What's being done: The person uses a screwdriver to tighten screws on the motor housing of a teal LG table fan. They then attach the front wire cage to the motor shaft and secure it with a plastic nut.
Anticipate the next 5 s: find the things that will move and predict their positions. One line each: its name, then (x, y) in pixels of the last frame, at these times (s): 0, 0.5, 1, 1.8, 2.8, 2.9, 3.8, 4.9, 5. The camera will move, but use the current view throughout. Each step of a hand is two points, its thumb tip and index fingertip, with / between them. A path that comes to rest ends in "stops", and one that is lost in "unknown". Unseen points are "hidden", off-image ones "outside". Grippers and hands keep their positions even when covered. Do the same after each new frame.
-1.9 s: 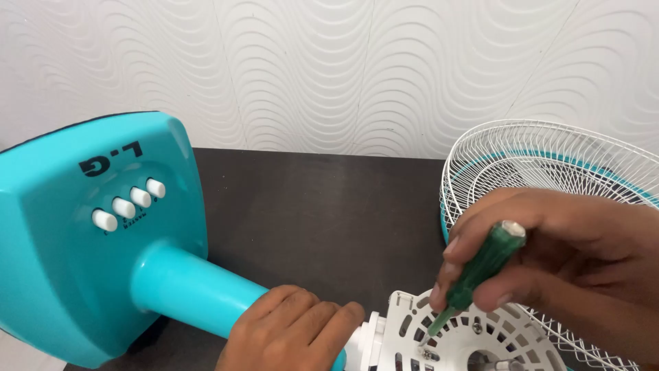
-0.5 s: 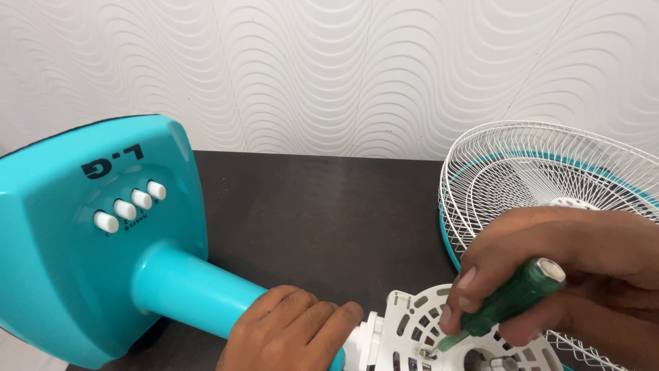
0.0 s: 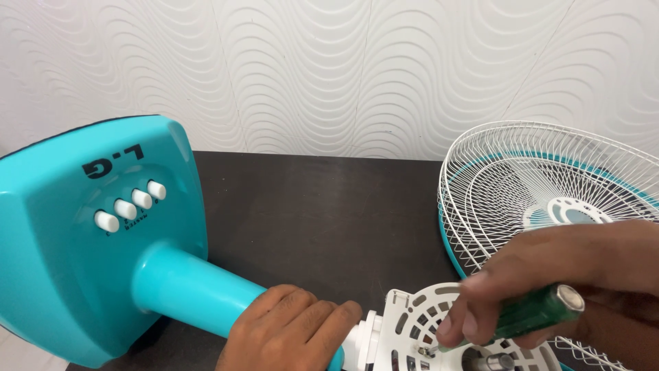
green-handled screwdriver: (518, 317) (495, 321) (482, 299) (512, 276) (501, 269) (501, 268) (506, 266) (503, 271) (500, 271)
teal table fan body with white motor: (180, 284) (180, 284) (192, 279) (187, 277) (197, 277) stops
left hand: (344, 327)/(344, 310) (346, 328)/(354, 296) (419, 330)/(414, 314) (425, 338)/(425, 323) (423, 333)/(431, 320) (422, 333)/(427, 320) (426, 332)/(431, 316) (418, 330)/(426, 314) (418, 329)/(426, 313)
right hand: (549, 311)/(481, 282) (496, 348)/(494, 284) (498, 311)/(465, 264) (523, 285)/(501, 237) (515, 273)/(492, 233) (515, 272)/(493, 234) (518, 265)/(485, 228) (525, 271)/(479, 229) (520, 271)/(476, 231)

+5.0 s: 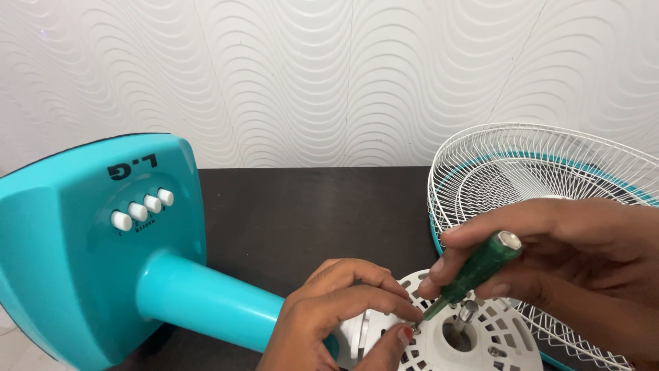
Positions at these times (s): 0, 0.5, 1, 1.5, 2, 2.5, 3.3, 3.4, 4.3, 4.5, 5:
green-handled screwdriver: (472, 273) (457, 272) (446, 253) (458, 248) (433, 277) (420, 253) (425, 247) (425, 246) (420, 257) stops
left hand: (404, 335)/(410, 319) (402, 332)/(409, 314) (418, 300)/(419, 269) (424, 288)/(430, 264) (412, 276)/(419, 268) (406, 269)/(416, 259) (406, 271)/(422, 258) (405, 268)/(419, 258) (407, 278)/(423, 268) (403, 274)/(416, 258) (403, 277)/(418, 269)
right hand: (491, 272)/(447, 236) (483, 272)/(439, 229) (479, 242)/(442, 204) (506, 212)/(461, 181) (459, 232)/(415, 196) (449, 204)/(399, 175) (456, 199)/(408, 175) (456, 198)/(408, 173) (445, 212)/(407, 189) (439, 217)/(411, 193) (430, 217)/(430, 196)

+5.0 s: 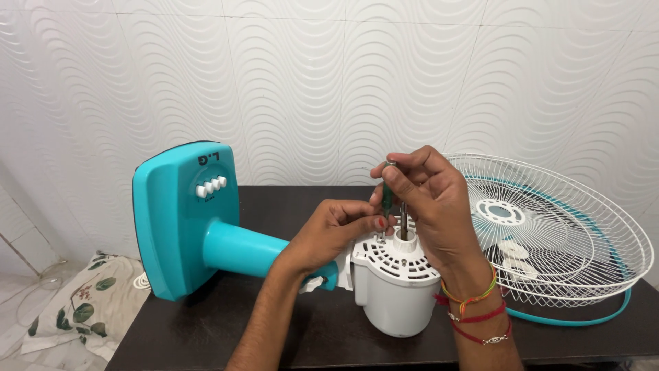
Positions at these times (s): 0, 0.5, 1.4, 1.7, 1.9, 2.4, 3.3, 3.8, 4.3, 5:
green-handled screwdriver: (387, 197) (385, 195) (387, 194) (388, 198) (391, 202) (390, 201) (401, 197) (400, 195) (404, 195) (409, 195)
teal table fan body with white motor: (249, 250) (249, 250) (249, 250) (249, 250) (249, 250) (249, 250) (256, 234) (258, 235) (257, 231) (257, 229)
left hand: (381, 223)/(390, 223) (380, 221)/(394, 228) (382, 224)/(389, 224) (380, 224)/(391, 221) (380, 223)/(387, 219) (237, 264)/(250, 272) (271, 221)/(282, 227) (279, 241)/(284, 233) (286, 236)/(296, 232) (284, 237)/(299, 228)
right hand: (390, 171)/(392, 166) (397, 168)/(377, 160) (403, 164)/(373, 160) (392, 169)/(387, 163) (389, 173)/(401, 175) (383, 171)/(399, 173) (401, 178)/(401, 161) (402, 174)/(398, 158) (407, 168)/(403, 154) (403, 176)/(413, 152)

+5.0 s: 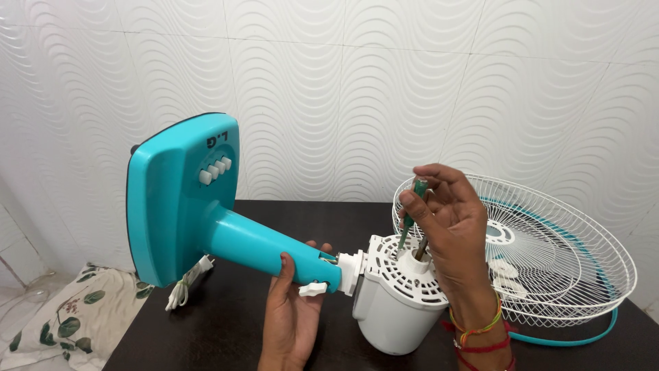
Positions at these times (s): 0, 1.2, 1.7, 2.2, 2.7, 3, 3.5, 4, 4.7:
right hand: (404, 197)/(414, 174) (425, 193)/(412, 177) (420, 202)/(416, 184) (429, 191)/(417, 177) (415, 194)/(435, 197) (408, 197)/(423, 190) (422, 202)/(404, 175) (419, 206)/(413, 190) (421, 197)/(402, 183)

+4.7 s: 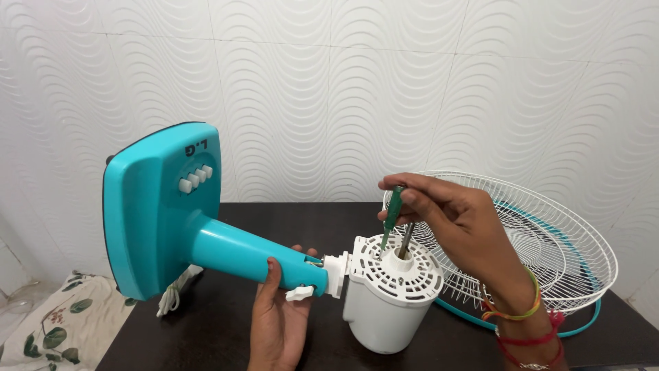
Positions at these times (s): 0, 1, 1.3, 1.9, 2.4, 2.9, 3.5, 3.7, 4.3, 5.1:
green-handled screwdriver: (391, 216) (394, 220) (397, 228) (393, 222) (383, 221) (386, 219) (391, 216) (386, 218) (384, 218) (390, 215)
right hand: (407, 199)/(388, 185) (392, 208)/(384, 185) (393, 222)/(394, 214) (392, 202)/(391, 184) (386, 216)/(371, 186) (386, 212)/(383, 185) (391, 207)/(393, 176) (383, 212)/(383, 182) (387, 210)/(385, 178) (394, 206)/(390, 175)

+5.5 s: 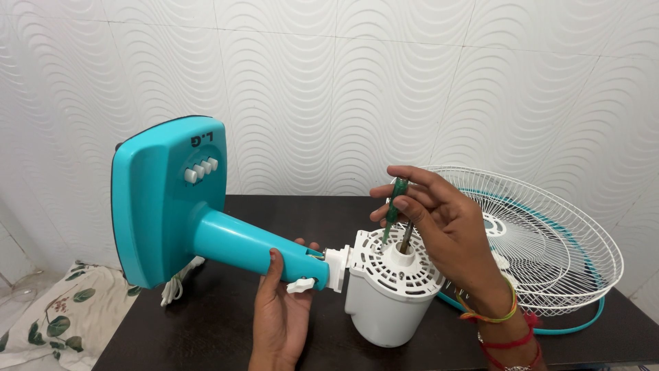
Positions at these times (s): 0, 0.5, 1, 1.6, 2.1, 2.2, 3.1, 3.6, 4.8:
right hand: (398, 202)/(390, 170) (392, 207)/(387, 182) (395, 204)/(394, 178) (389, 203)/(376, 188) (389, 206)/(381, 188) (389, 208)/(381, 188) (397, 203)/(392, 185) (392, 201)/(381, 187) (386, 210)/(383, 184)

